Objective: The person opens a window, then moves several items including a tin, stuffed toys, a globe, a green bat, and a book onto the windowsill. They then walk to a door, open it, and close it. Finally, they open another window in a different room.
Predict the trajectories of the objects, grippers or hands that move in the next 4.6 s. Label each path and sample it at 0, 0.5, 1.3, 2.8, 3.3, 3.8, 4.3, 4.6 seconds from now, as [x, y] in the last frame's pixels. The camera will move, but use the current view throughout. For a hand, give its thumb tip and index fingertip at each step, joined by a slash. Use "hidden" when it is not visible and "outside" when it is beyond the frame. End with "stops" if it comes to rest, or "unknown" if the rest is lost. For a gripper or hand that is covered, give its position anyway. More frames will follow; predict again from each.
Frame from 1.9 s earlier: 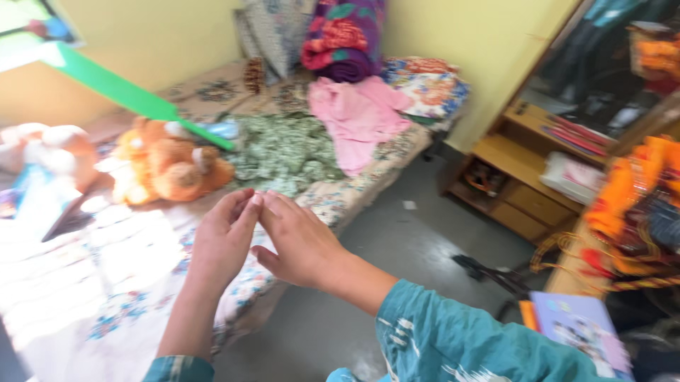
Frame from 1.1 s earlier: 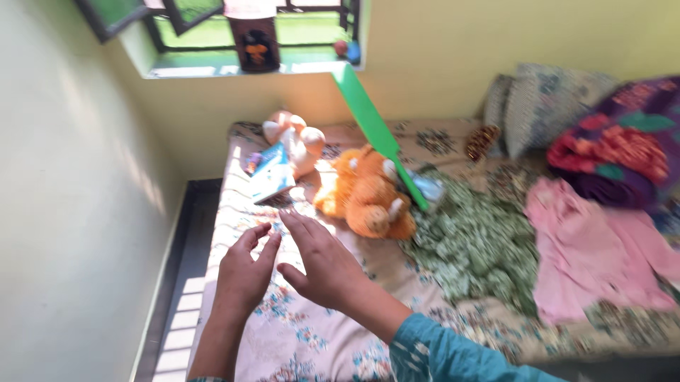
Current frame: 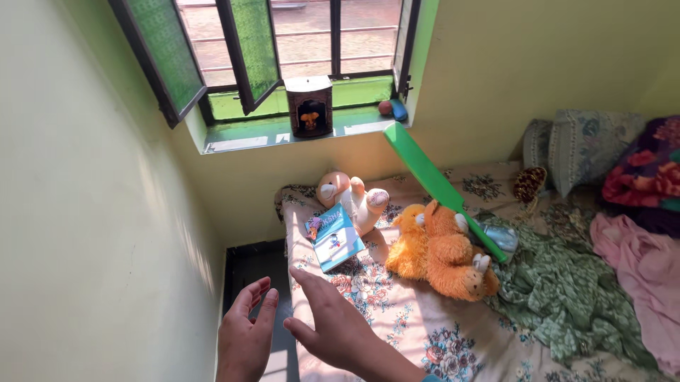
green glass window shutter: [159, 53] [159, 53] [159, 53] [159, 53] [159, 53] [159, 53] outside outside
green glass window shutter: [253, 51] [253, 51] [253, 51] [253, 51] [253, 51] [253, 51] outside outside
left hand: [274, 293]/[266, 282] [228, 305]/[229, 292] [154, 358]/[152, 341] [146, 199]/[128, 176] [169, 134]/[153, 118] [164, 81]/[135, 67] [163, 66]/[157, 65] [188, 59]/[180, 61]
right hand: [288, 325]/[295, 269] [213, 329]/[239, 279] [136, 373]/[152, 318] [146, 219]/[157, 166] [163, 144]/[166, 106] [207, 76]/[237, 50] [235, 62]/[253, 42] [263, 63]/[271, 54]

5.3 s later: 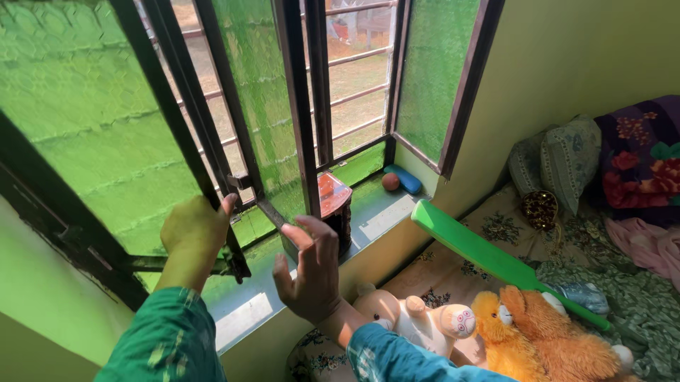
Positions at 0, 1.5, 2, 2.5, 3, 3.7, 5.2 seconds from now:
green glass window shutter: [96, 133] [136, 128] [145, 122] [142, 132] [146, 136] [158, 136] [251, 165]
green glass window shutter: [260, 106] [260, 106] [260, 106] [260, 106] [260, 106] [260, 106] [257, 50]
left hand: [235, 198]/[210, 217] [228, 159]/[212, 167] [228, 157]/[212, 166] [228, 156]/[210, 163] [230, 155]/[212, 166] [227, 158]/[207, 176] [293, 105]/[265, 57]
right hand: [285, 253]/[291, 227] [239, 218]/[243, 219] [232, 211]/[241, 214] [233, 208]/[240, 213] [231, 223]/[236, 233] [224, 213]/[222, 232] [266, 214]/[268, 228]

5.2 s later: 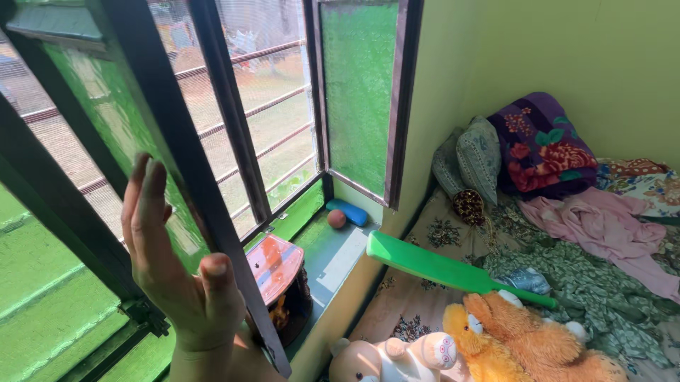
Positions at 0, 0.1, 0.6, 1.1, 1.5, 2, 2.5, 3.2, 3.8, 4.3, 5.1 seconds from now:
green glass window shutter: [138, 149] [149, 150] [216, 173] [242, 225] [238, 197] [236, 185] [253, 210] [221, 164] [215, 144] [203, 151] [191, 142]
dark decorated tin: [276, 284] [276, 284] [276, 284] [265, 274] [267, 264] [287, 265] [346, 257] [344, 260] [283, 287] [264, 298] [268, 312]
left hand: [216, 250]/[152, 169] [285, 217]/[184, 158] [278, 154]/[241, 122] [250, 186]/[215, 168] [261, 168]/[220, 145] [269, 165]/[238, 132] [272, 140]/[260, 122] [276, 123]/[265, 122] [273, 118]/[236, 83] [260, 124]/[239, 87] [258, 127]/[245, 94]
right hand: [202, 338]/[208, 351] [218, 350]/[229, 362] [294, 316]/[313, 325] [280, 267]/[283, 275] [275, 261]/[273, 262] [296, 256]/[296, 255] [365, 244]/[360, 243] [373, 252]/[369, 246] [304, 274]/[300, 273] [288, 282]/[282, 284] [259, 218]/[269, 216]

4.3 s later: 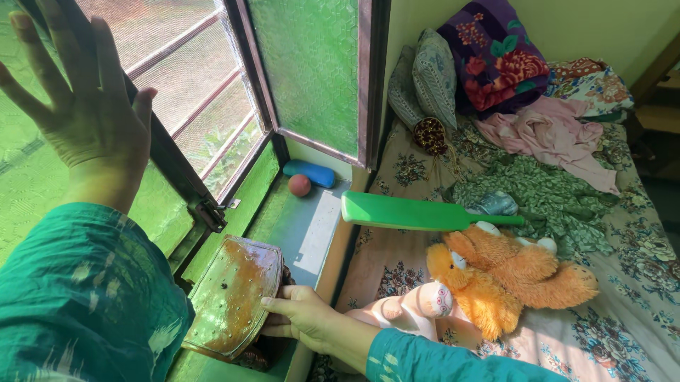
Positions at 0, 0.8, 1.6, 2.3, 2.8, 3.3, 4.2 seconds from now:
green glass window shutter: [69, 159] [38, 139] [47, 166] [68, 166] [78, 168] [81, 163] [82, 157]
left hand: [160, 95]/[97, 32] [158, 99]/[114, 43] [185, 200]/[165, 155] [185, 197]/[160, 155] [181, 194]/[159, 164] [185, 198]/[162, 168] [184, 200]/[162, 168]
right hand: [264, 299]/[258, 301] [202, 221]/[215, 213] [220, 222]/[222, 224] [213, 217]/[216, 219] [223, 231]/[225, 231] [220, 223]/[226, 215] [225, 209]/[225, 212]

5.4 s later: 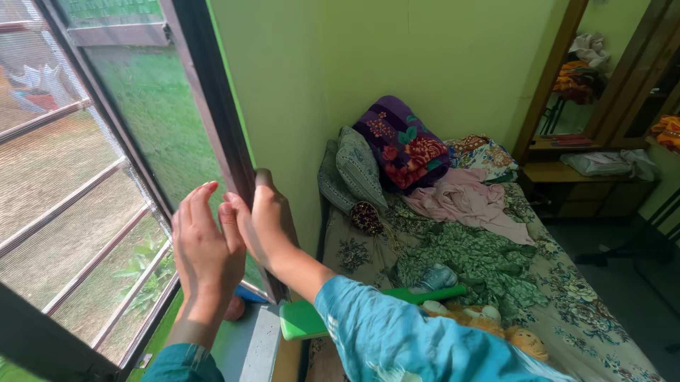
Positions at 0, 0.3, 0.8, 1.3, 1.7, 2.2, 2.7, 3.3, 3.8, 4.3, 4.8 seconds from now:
green glass window shutter: [170, 127] [96, 148] [34, 182] [59, 199] [66, 210] [65, 205] [68, 212] [73, 209] [73, 215] [78, 229] [75, 225]
left hand: [227, 204]/[212, 182] [121, 235]/[25, 212] [47, 272]/outside [39, 276]/outside [38, 277]/outside [54, 284]/outside [53, 270]/outside [104, 296]/[112, 254] [135, 291]/[142, 252] stops
right hand: [231, 196]/[251, 189] [130, 251]/[139, 233] [47, 299]/[30, 267] [138, 313]/[133, 297] [152, 347]/[151, 344] [142, 342]/[143, 334] [131, 342]/[134, 332] [132, 343]/[133, 336] [134, 342]/[137, 340] [149, 350]/[150, 352] [146, 361]/[146, 352]

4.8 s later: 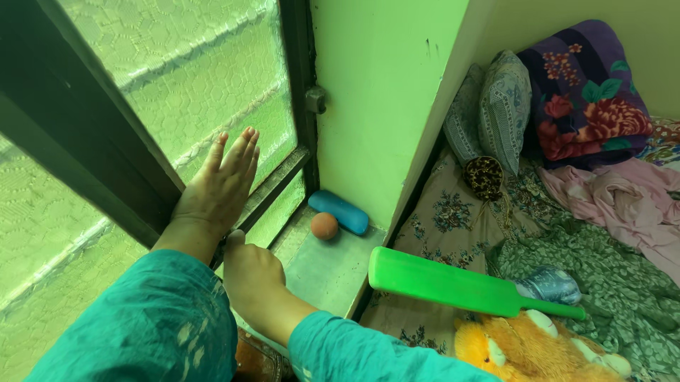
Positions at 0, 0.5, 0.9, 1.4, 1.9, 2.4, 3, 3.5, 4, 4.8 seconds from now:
green glass window shutter: [197, 85] [196, 86] [194, 80] [228, 130] [228, 130] [228, 130] [228, 130] [228, 130] [228, 130] hidden
dark decorated tin: [258, 359] [258, 359] [258, 359] [258, 359] outside outside [216, 357] [219, 362] stops
left hand: [243, 185]/[255, 144] [245, 182]/[253, 144] [240, 231]/[235, 183] [209, 284]/[229, 241] outside/[89, 377] outside [176, 361]/[180, 364] [194, 379]/outside outside outside
right hand: [235, 261]/[237, 250] [232, 254]/[246, 255] [237, 240]/[256, 212] [226, 270]/[253, 266] outside/[216, 299] [208, 347]/[259, 298] [217, 313]/[267, 270] [233, 329]/[269, 276] [365, 371]/[376, 351] outside

